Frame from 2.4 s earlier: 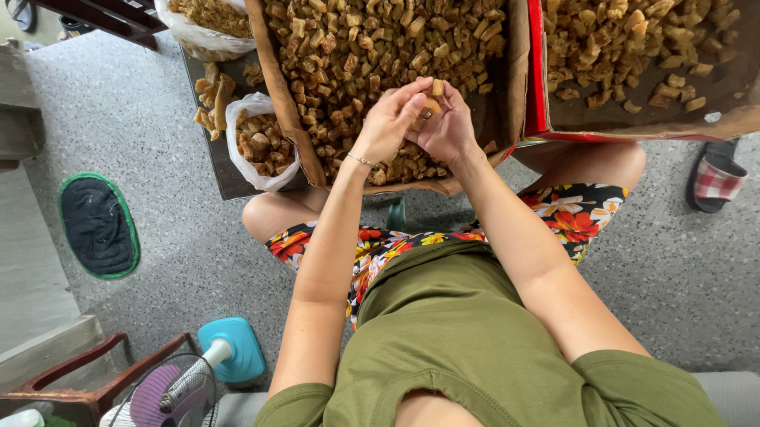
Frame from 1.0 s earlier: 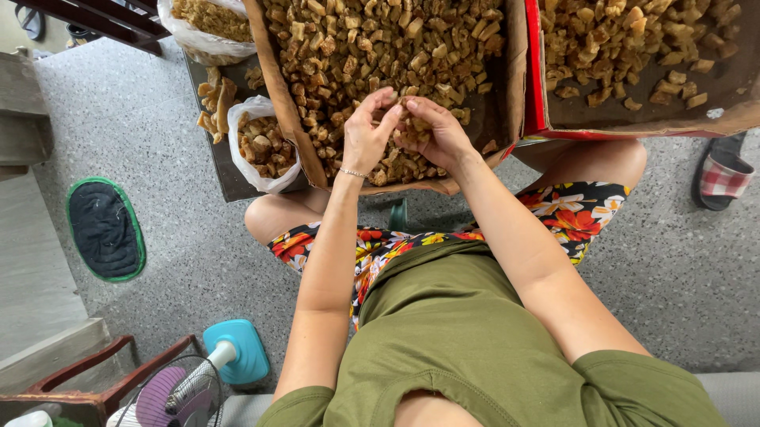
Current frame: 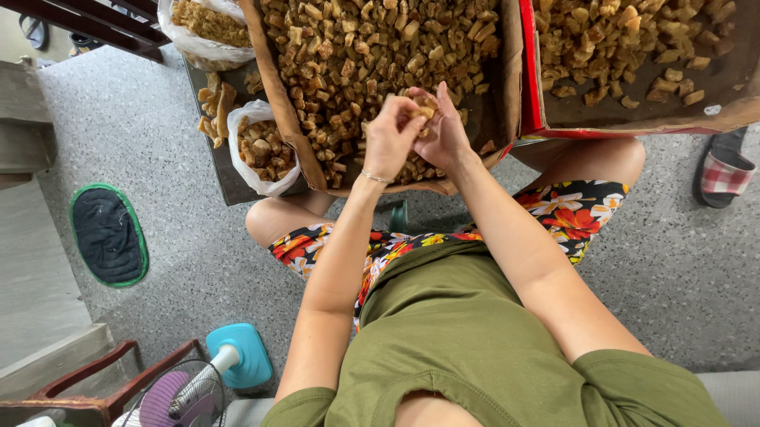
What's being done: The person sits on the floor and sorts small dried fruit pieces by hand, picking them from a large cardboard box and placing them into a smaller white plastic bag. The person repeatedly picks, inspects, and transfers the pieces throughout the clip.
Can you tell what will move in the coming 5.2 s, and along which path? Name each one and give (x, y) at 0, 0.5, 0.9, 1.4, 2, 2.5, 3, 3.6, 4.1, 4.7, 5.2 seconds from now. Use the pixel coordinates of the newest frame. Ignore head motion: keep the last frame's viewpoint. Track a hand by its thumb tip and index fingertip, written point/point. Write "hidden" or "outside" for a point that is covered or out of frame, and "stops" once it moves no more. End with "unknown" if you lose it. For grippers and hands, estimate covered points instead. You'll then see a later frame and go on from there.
handful of dried fruit pieces: (423, 115) (415, 120) (425, 112) (444, 114) (441, 128) (452, 122) (432, 128) (430, 133) (439, 131) (503, 76) hidden
left hand: (419, 117)/(415, 103) (391, 105)/(399, 98) (403, 117)/(404, 92) (390, 138)/(390, 115) (394, 131)/(394, 113) (412, 116)/(408, 98) (422, 124)/(424, 113) (419, 112)/(419, 118) (425, 120)/(425, 115) (382, 139)/(379, 117) (439, 166)/(436, 121)
right hand: (444, 83)/(412, 94) (426, 96)/(413, 98) (443, 90)/(422, 83) (458, 101)/(453, 84) (457, 95)/(440, 99) (473, 91)/(452, 94) (440, 108)/(429, 107) (434, 113)/(423, 109) (457, 100)/(431, 102) (531, 50)/(509, 52) outside

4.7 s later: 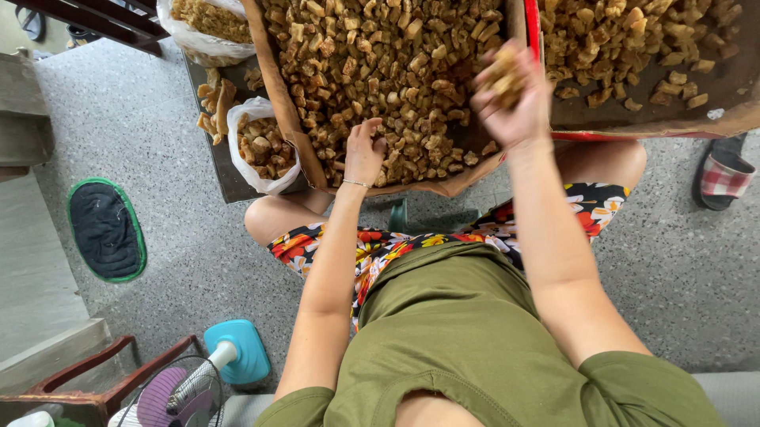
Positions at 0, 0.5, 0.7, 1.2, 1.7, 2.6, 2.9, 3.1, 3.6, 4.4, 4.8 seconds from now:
handful of dried fruit pieces: hidden hidden hidden hidden (427, 125) (418, 134) (421, 132) (420, 136) (419, 132) (419, 135) (418, 142)
left hand: (382, 141)/(380, 119) (440, 168)/(437, 123) (407, 144)/(410, 120) (391, 128)/(391, 104) (422, 135)/(420, 93) (403, 134)/(403, 99) (414, 129)/(411, 115) (409, 125)/(411, 122) (403, 117)/(411, 120) (398, 115)/(409, 126) (396, 110)/(401, 133)
right hand: (531, 53)/(509, 55) (600, 3)/outside (479, 73)/(479, 64) (428, 117)/(421, 106) (451, 99)/(421, 103) (426, 122)/(415, 120) (426, 120)/(420, 120) (425, 124)/(419, 123) (427, 122)/(419, 119) (428, 127)/(421, 117) (420, 129)/(410, 126)

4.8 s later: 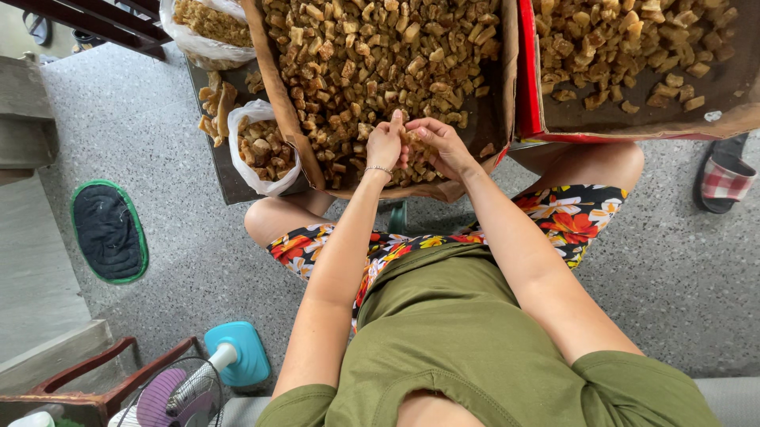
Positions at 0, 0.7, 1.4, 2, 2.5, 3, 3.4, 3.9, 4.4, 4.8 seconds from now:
handful of dried fruit pieces: (418, 142) (422, 140) (418, 139) (442, 129) (443, 121) hidden hidden hidden hidden hidden
handful of dried fruit pieces: hidden hidden hidden hidden hidden hidden (439, 88) (415, 120) (414, 119) (422, 128)
left hand: (397, 110)/(401, 134) (420, 134)/(411, 120) (398, 124)/(411, 128) (360, 117)/(371, 115) (380, 134)/(376, 110) (386, 149)/(381, 131) (384, 144)/(380, 127) (411, 116)/(411, 107) (407, 117)/(406, 111) (397, 114)/(398, 107)
right hand: (421, 129)/(410, 126) (426, 120)/(424, 128) (424, 124)/(411, 125) (449, 111)/(434, 109) (469, 86)/(441, 93) outside (439, 96)/(440, 85) (425, 113)/(423, 106) (425, 117)/(424, 112) (440, 107)/(427, 104)

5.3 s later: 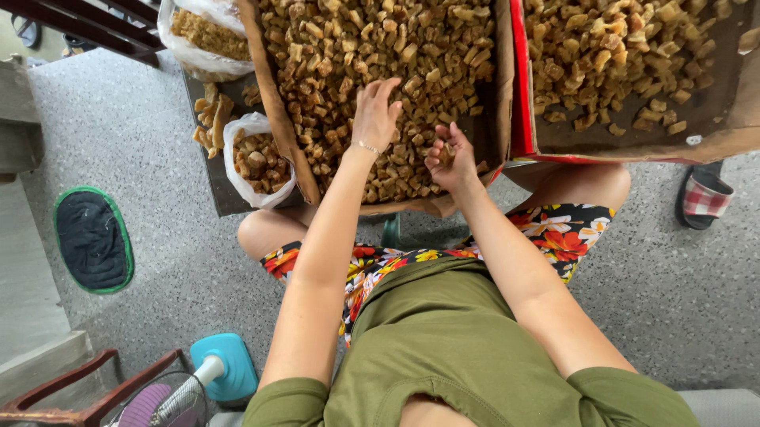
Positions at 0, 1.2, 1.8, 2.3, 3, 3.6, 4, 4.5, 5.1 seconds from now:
handful of dried fruit pieces: (445, 154) (424, 134) (429, 146) (437, 146) (435, 142) (598, 37) hidden hidden hidden
left hand: (401, 105)/(400, 81) (412, 142)/(418, 101) (412, 147)/(424, 115) (428, 139)/(431, 134) (397, 131)/(395, 113) (395, 173)/(394, 159) (396, 160)/(382, 135) (421, 161)/(399, 116) (409, 135)/(402, 119)
right hand: (454, 123)/(440, 130) (459, 112)/(426, 108) (452, 118)/(424, 118) (454, 119)/(420, 115) (459, 118)/(431, 117) (646, 1)/(606, 1) outside (461, 125)/(458, 122) (459, 119)/(454, 116)

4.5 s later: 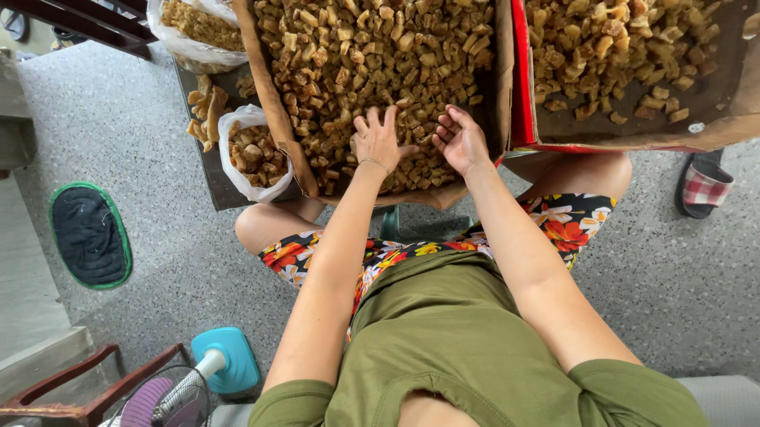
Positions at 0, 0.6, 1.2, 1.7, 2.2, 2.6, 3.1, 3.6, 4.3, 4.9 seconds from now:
handful of dried fruit pieces: hidden hidden (412, 121) (415, 120) (416, 120) (416, 121) (487, 83) hidden hidden hidden
left hand: (416, 150)/(392, 105) (402, 124)/(395, 107) (404, 100)/(414, 80) (390, 93)/(392, 58) (388, 106)/(392, 96) (391, 116)/(395, 94) (318, 146)/(312, 133) (362, 151)/(347, 133) (399, 144)/(395, 129) (394, 140)/(398, 133)
right hand: (455, 112)/(452, 109) (453, 106)/(447, 103) (444, 88)/(404, 89) (450, 89)/(411, 85) (459, 89)/(410, 83) (465, 89)/(411, 83) (516, 51)/(492, 58) outside (410, 131)/(401, 131) (416, 131)/(404, 135)

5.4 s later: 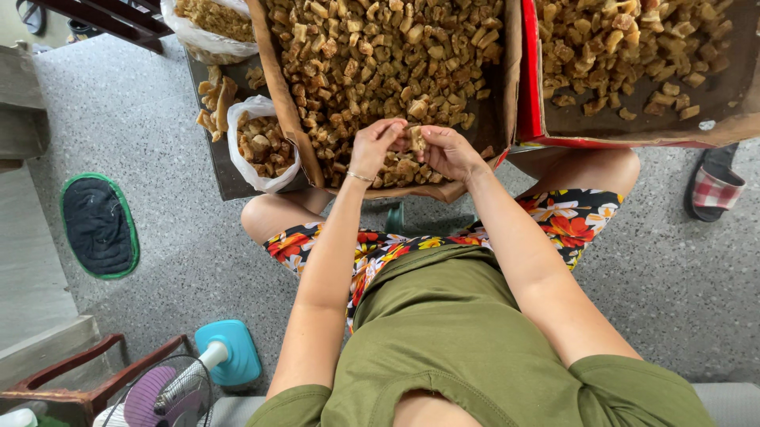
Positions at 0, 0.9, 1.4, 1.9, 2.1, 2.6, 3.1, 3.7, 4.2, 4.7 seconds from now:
small clump of dried fruit pieces: (417, 139) (410, 128) (411, 128) (412, 127) (412, 128) (417, 137) (416, 131) (415, 123) (467, 118) hidden
left hand: (398, 127)/(404, 123) (413, 139)/(403, 126) (400, 129)/(410, 128) (408, 130)/(409, 130) (405, 129)/(410, 129) (406, 131)/(410, 126) (421, 141)/(418, 132) (468, 152)/(468, 137) (379, 112)/(373, 88) (427, 123)/(421, 95)
right hand: (426, 128)/(411, 132) (421, 127)/(413, 124) (427, 122)/(414, 126) (419, 128)/(414, 128) (419, 131)/(414, 131) (422, 130)/(418, 132) (422, 138)/(416, 136) (430, 120)/(419, 125) (485, 84)/(465, 93) outside

